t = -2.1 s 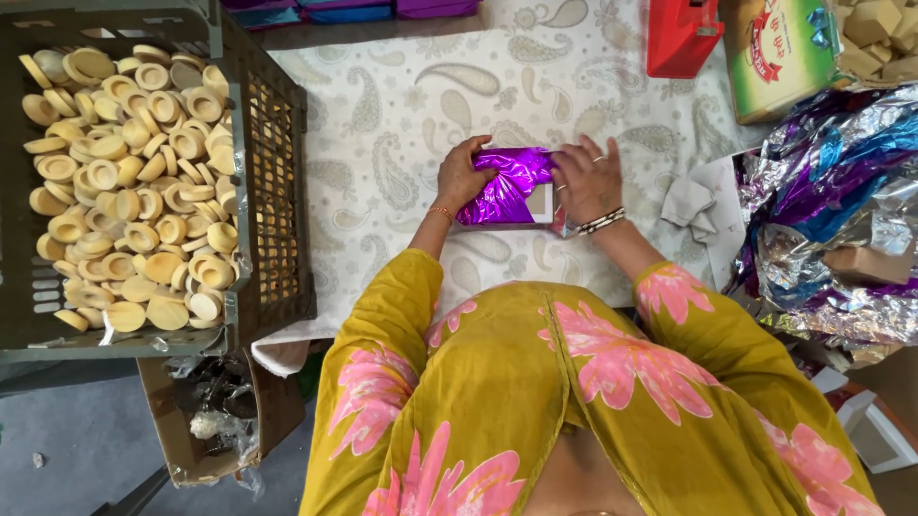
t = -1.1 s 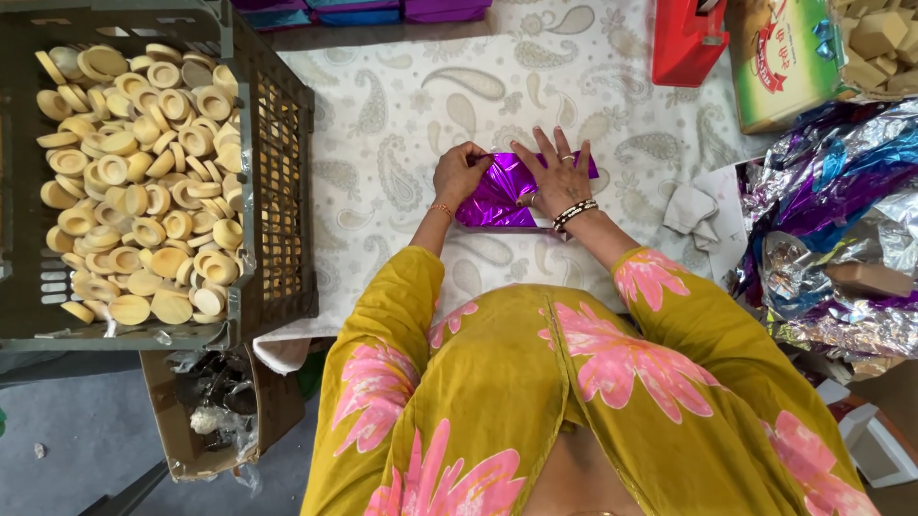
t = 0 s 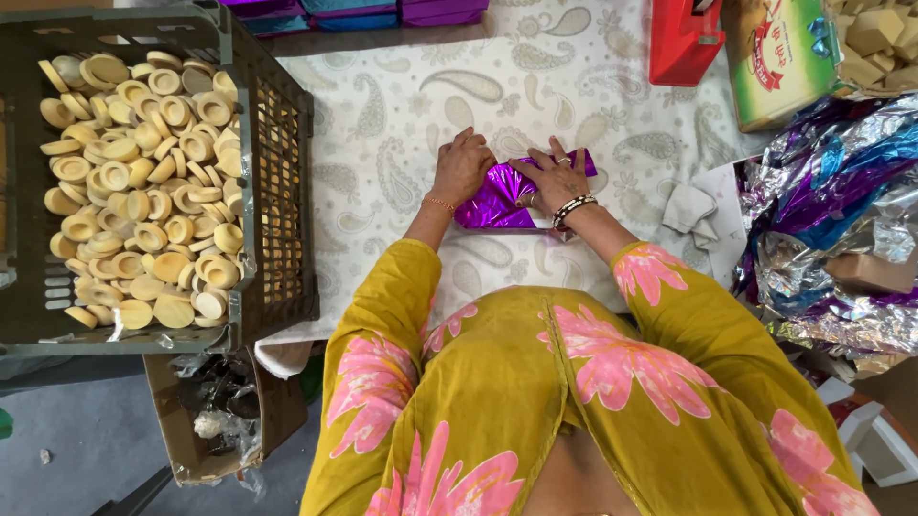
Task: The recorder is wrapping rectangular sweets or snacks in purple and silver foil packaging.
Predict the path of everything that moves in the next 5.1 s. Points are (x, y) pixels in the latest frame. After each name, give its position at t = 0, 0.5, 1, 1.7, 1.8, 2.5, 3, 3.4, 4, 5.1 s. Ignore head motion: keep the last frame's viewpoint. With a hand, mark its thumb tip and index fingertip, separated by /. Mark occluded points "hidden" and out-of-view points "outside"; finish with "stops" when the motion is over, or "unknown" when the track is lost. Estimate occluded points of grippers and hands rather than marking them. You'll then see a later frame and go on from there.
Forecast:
left hand: (490, 162)/(492, 164) (490, 161)/(489, 164) (496, 169)/(485, 157) (501, 246)/(502, 238) (501, 258)/(503, 249) (496, 223)/(496, 217) (494, 182)/(491, 176) (496, 158)/(489, 154) (494, 162)/(490, 157) (497, 164)/(489, 171)
right hand: (519, 208)/(512, 162) (518, 210)/(512, 162) (521, 207)/(514, 158) (532, 190)/(528, 164) (526, 194)/(522, 164) (521, 175)/(519, 170) (529, 197)/(518, 186) (526, 200)/(521, 191) (525, 205)/(528, 199) (530, 200)/(528, 189)

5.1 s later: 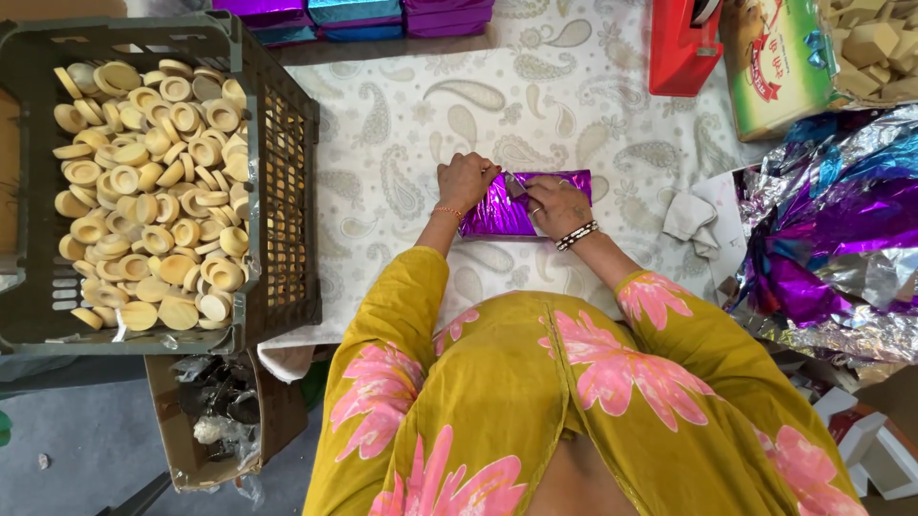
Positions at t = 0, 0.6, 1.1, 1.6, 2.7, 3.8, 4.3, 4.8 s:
left hand: (499, 170)/(492, 177) (498, 168)/(492, 174) (498, 169)/(492, 176) (499, 170)/(491, 179) (497, 173)/(491, 178) (501, 173)/(507, 154) (503, 185)/(522, 161) (529, 217)/(525, 183)
right hand: (532, 204)/(530, 194) (520, 198)/(525, 177) (516, 201)/(525, 174) (538, 175)/(545, 177) (542, 184)/(534, 175) stops

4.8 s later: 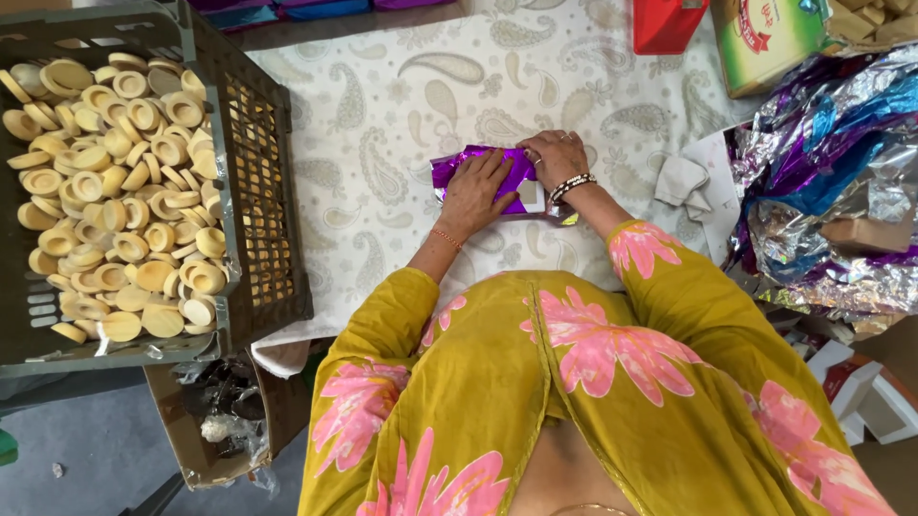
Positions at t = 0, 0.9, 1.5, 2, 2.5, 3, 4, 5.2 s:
left hand: (514, 195)/(508, 160) (515, 194)/(514, 162) (508, 188)/(509, 153) (484, 156)/(481, 162) (488, 174)/(486, 159) (488, 205)/(471, 147) (479, 178)/(483, 161) (484, 187)/(480, 162)
right hand: (529, 153)/(522, 147) (580, 206)/(592, 187) (520, 213)/(517, 148) (522, 217)/(517, 154) (519, 226)/(519, 167) (513, 220)/(526, 187) (505, 186)/(515, 160) (491, 178)/(494, 163)

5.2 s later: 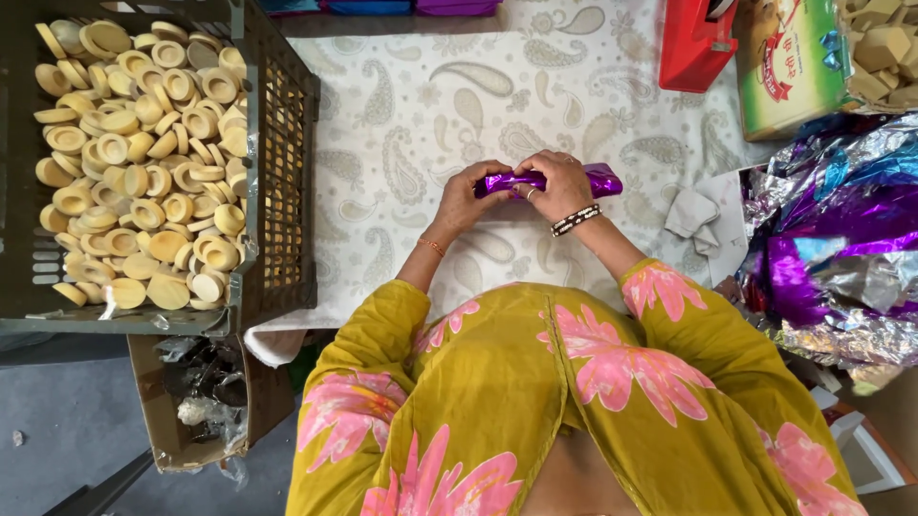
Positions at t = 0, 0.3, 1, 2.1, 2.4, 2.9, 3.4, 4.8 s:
purple and silver foil sheet: (542, 182) (541, 184) (551, 182) (548, 176) (549, 178) (544, 176) (545, 174) (541, 163)
left hand: (508, 196)/(508, 172) (501, 193)/(507, 170) (503, 193)/(506, 171) (503, 195)/(499, 175) (504, 194)/(499, 176) (502, 191)/(499, 172) (502, 191)/(500, 173) (505, 195)/(489, 162)
right hand: (517, 189)/(522, 174) (516, 189)/(522, 173) (548, 202)/(554, 200) (514, 188)/(518, 182) (516, 185)/(513, 179) (516, 186)/(516, 179) (518, 182)/(517, 176) (525, 206)/(530, 195)

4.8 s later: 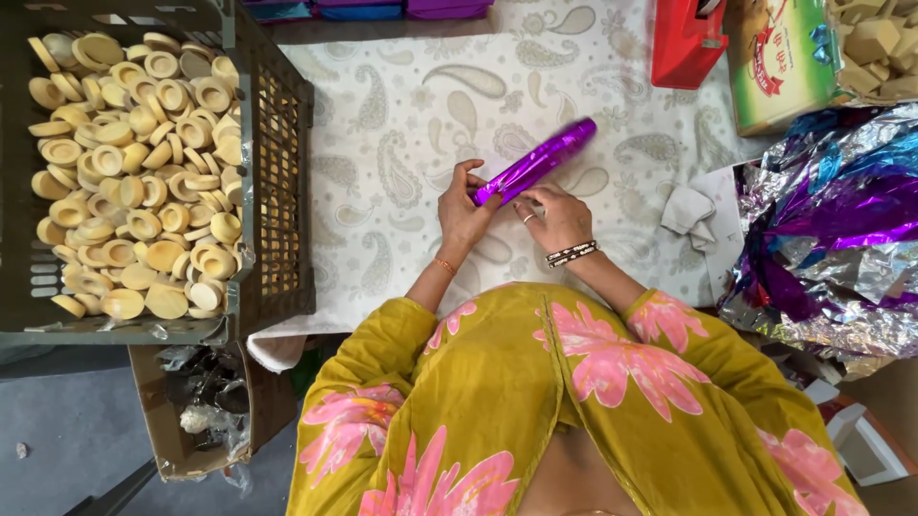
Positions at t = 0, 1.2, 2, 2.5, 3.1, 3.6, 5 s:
purple and silver foil sheet: (534, 163) (491, 160) (472, 166) (485, 163) (486, 171) (504, 173) (497, 176)
small white rectangular box: hidden hidden (477, 165) (490, 166) (492, 170) (507, 172) (504, 170)
left hand: (499, 197)/(482, 164) (484, 197)/(461, 168) (448, 200)/(441, 181) (477, 201)/(469, 179) (463, 202)/(466, 185) (475, 193)/(482, 179) (491, 211)/(475, 183)
right hand: (519, 207)/(524, 196) (511, 209)/(509, 193) (500, 208)/(501, 184) (511, 202)/(515, 176) (517, 203)/(524, 180) (533, 195)/(541, 178) (551, 189)/(547, 170)

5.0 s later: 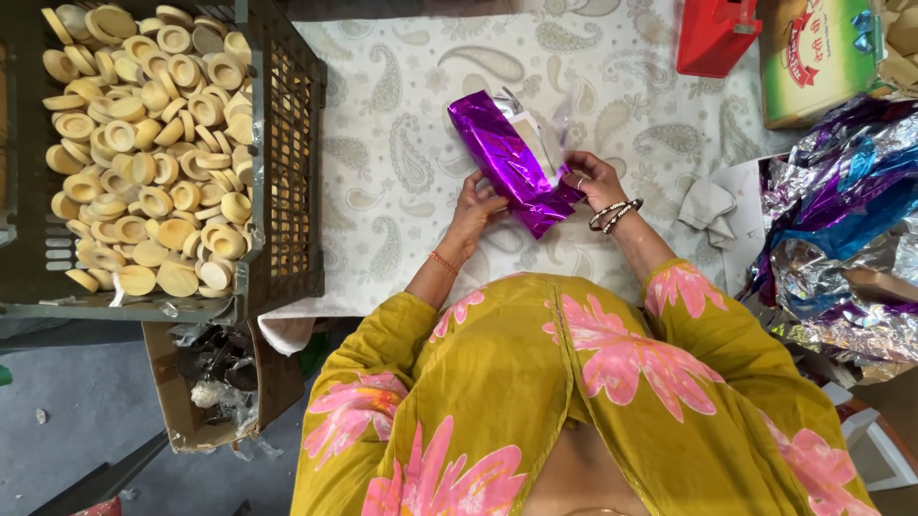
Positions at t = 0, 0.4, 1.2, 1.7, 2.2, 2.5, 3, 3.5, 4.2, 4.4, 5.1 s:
purple and silver foil sheet: (512, 162) (506, 168) (504, 172) (507, 170) (517, 169) (519, 168) (519, 164) (525, 160) stops
left hand: (505, 198)/(488, 169) (499, 183)/(484, 181) (516, 191)/(494, 193) (515, 190)/(498, 193) (521, 189)/(507, 197) (522, 191)/(502, 194) (527, 189)/(517, 190) (526, 185)/(505, 189) (530, 192)/(508, 192) (526, 193)/(498, 200) (522, 185)/(524, 170)
right hand: (566, 177)/(564, 157) (567, 186)/(554, 162) (545, 173)/(547, 163) (520, 209)/(535, 172) (529, 183)/(550, 169) (519, 184)/(549, 163) (530, 189)/(540, 181) stops

